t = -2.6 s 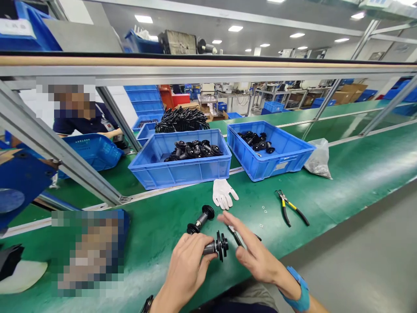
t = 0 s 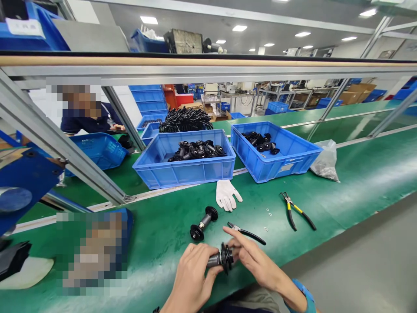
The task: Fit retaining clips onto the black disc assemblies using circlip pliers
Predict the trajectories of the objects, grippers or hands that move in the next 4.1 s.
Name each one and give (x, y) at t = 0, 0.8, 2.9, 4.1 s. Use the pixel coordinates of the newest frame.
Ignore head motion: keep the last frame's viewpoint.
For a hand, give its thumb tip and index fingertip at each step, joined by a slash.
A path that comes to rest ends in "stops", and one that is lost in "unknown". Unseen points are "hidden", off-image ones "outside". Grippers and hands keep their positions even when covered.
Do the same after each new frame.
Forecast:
black disc assembly with metal shaft: (217, 259) (202, 187) (209, 191) (209, 191)
left hand: (215, 259)/(216, 255) (203, 190)/(202, 190) unknown

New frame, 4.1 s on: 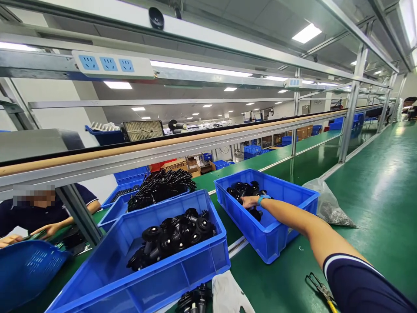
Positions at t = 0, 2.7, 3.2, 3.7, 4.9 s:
bunch of black disc assemblies: hidden (264, 192) (243, 198) outside outside

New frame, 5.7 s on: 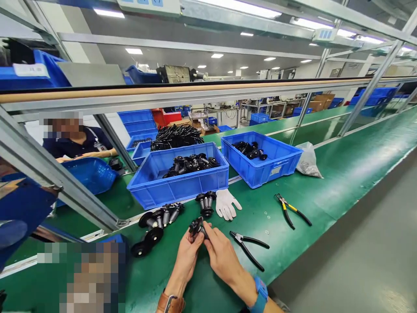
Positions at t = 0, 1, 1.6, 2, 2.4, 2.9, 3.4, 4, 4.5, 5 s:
black disc assembly with metal shaft: (197, 229) (209, 231) (194, 231) (192, 231) (195, 234) (202, 241) (188, 229) (186, 234) stops
black-handled circlip pliers: (246, 245) (251, 241) (277, 216) (275, 232) (284, 278) (267, 264) (209, 212) (213, 220) (211, 231) (211, 233)
small metal retaining clip: hidden hidden hidden hidden hidden hidden hidden (198, 232) (197, 239) (198, 241)
left hand: (204, 232)/(204, 221) (214, 235)/(212, 229) (205, 233)/(201, 233) (204, 231)/(199, 233) (209, 235)/(205, 238) (212, 241)/(207, 237) (199, 228)/(198, 231) (200, 229)/(197, 244) (198, 233)/(192, 247) (199, 236)/(193, 246)
right hand: (209, 242)/(203, 222) (253, 250)/(253, 232) (274, 217)/(271, 217) (277, 237)/(272, 229) (294, 276)/(276, 264) (267, 259)/(258, 258) (204, 221)/(207, 223) (209, 224)/(210, 225) (215, 233)/(211, 229) (217, 232)/(210, 230)

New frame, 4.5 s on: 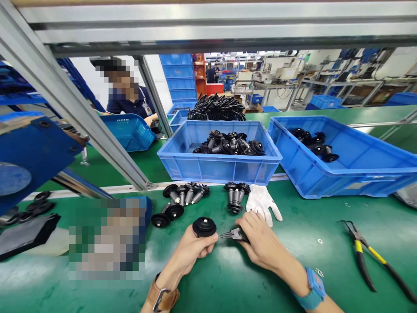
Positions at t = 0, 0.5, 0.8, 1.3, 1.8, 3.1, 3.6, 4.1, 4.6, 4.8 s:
black disc assembly with metal shaft: (205, 228) (206, 228) (207, 229) (208, 229) (212, 239) (211, 241) (211, 240) stops
black-handled circlip pliers: (237, 234) (236, 236) (235, 238) (242, 229) (236, 240) (233, 245) stops
small metal retaining clip: (218, 237) (218, 239) (219, 241) (224, 228) (214, 239) (213, 242) (212, 240) stops
left hand: (222, 234)/(211, 244) (222, 237)/(212, 244) (222, 239)/(211, 244) (222, 234)/(216, 228) (223, 238)/(218, 240) (220, 236)/(217, 243) stops
right hand: (240, 237)/(236, 230) (243, 237)/(236, 231) (246, 234)/(239, 234) (250, 233)/(245, 230) (245, 243)/(244, 243) (247, 250)/(241, 247) stops

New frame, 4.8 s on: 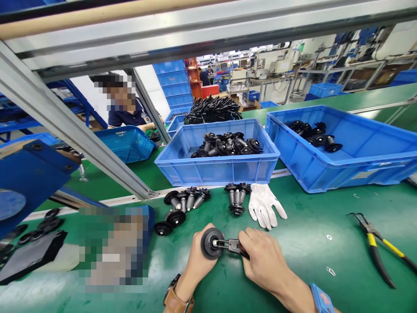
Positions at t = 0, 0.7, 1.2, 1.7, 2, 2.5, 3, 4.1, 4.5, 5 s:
black disc assembly with metal shaft: (212, 243) (213, 244) (211, 239) (215, 235) (212, 238) (213, 237) (213, 237) (224, 242) (226, 249) (226, 250)
black-handled circlip pliers: (235, 246) (234, 247) (232, 245) (237, 241) (234, 245) (235, 244) (235, 244) (256, 252) stops
yellow-handled circlip pliers: (379, 245) (379, 245) (379, 245) (379, 245) (379, 245) (379, 245) (379, 245) (384, 247) (285, 282) (264, 273)
small metal retaining clip: (214, 243) (215, 243) (213, 239) (217, 235) (215, 238) (215, 237) (214, 237) hidden hidden hidden
left hand: (221, 238)/(218, 245) (218, 242)/(219, 245) (218, 234)/(215, 240) (217, 238)/(222, 229) (215, 239)/(219, 233) (218, 238)/(222, 237) (218, 237)/(221, 235) (231, 245)/(226, 232) (234, 253)/(234, 245) (232, 257)/(234, 254)
right hand: (250, 252)/(244, 250) (250, 254)/(243, 251) (245, 251)/(239, 249) (250, 245)/(245, 244) (247, 252)/(241, 251) (249, 249)/(243, 249) (250, 250)/(243, 248) (374, 248)/(392, 243) (296, 286)/(287, 268) (281, 281)/(268, 261)

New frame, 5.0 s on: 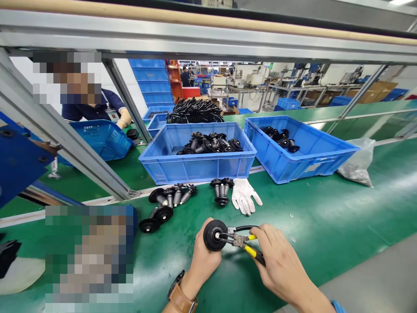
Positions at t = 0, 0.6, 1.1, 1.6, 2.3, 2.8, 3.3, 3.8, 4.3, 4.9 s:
yellow-handled circlip pliers: (247, 244) (247, 242) (247, 241) (245, 244) (243, 239) (244, 240) (243, 242) (240, 239) (293, 212) (316, 218)
left hand: (220, 241)/(222, 237) (222, 239)/(224, 238) (220, 238)/(224, 235) (217, 239)/(221, 235) (218, 239)/(222, 231) (220, 240)/(224, 232) (219, 240)/(222, 233) (219, 237)/(222, 228) (225, 238)/(219, 226) (230, 242)/(227, 236)
right hand: (260, 250)/(250, 236) (262, 248)/(251, 234) (261, 245)/(255, 241) (260, 248)/(254, 246) (253, 246)/(248, 227) (255, 248)/(248, 225) (255, 245)/(253, 241) (259, 249)/(252, 241) (292, 219)/(299, 212) (310, 218)/(324, 218)

